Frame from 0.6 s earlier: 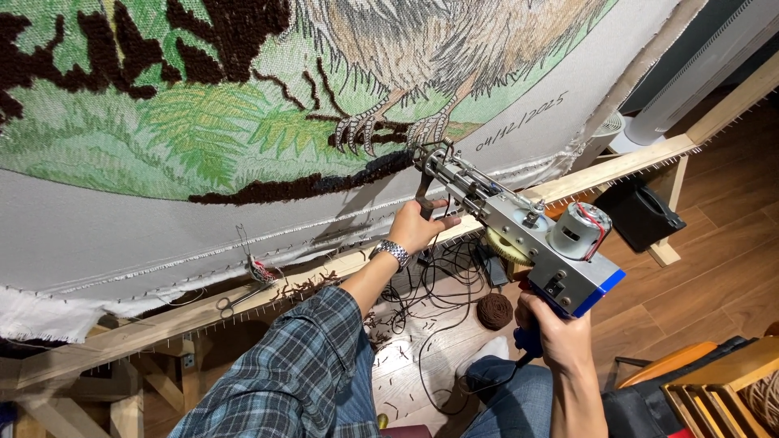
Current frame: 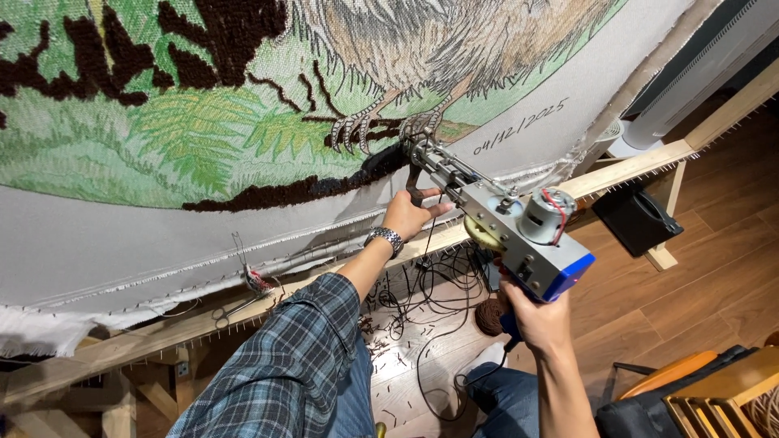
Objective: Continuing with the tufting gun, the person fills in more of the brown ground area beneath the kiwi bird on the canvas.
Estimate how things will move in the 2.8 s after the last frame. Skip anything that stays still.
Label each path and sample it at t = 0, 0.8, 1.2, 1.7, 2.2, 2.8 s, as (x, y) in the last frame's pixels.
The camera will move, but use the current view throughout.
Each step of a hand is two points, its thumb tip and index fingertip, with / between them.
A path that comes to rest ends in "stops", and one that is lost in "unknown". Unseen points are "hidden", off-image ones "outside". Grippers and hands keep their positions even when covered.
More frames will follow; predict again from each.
silver and blue tufting gun: (506, 225) (501, 221) (500, 220) (491, 221) (495, 215) (493, 209)
left hand: (452, 211)/(439, 195) (445, 198)/(428, 184) (444, 197)/(428, 181) (426, 194)/(410, 187) (432, 196)/(415, 184) (426, 194)/(409, 181)
right hand: (504, 284)/(512, 274) (483, 276)/(492, 271) (478, 274)/(476, 272) (471, 272)/(462, 264) (469, 271)/(462, 257) (468, 266)/(461, 255)

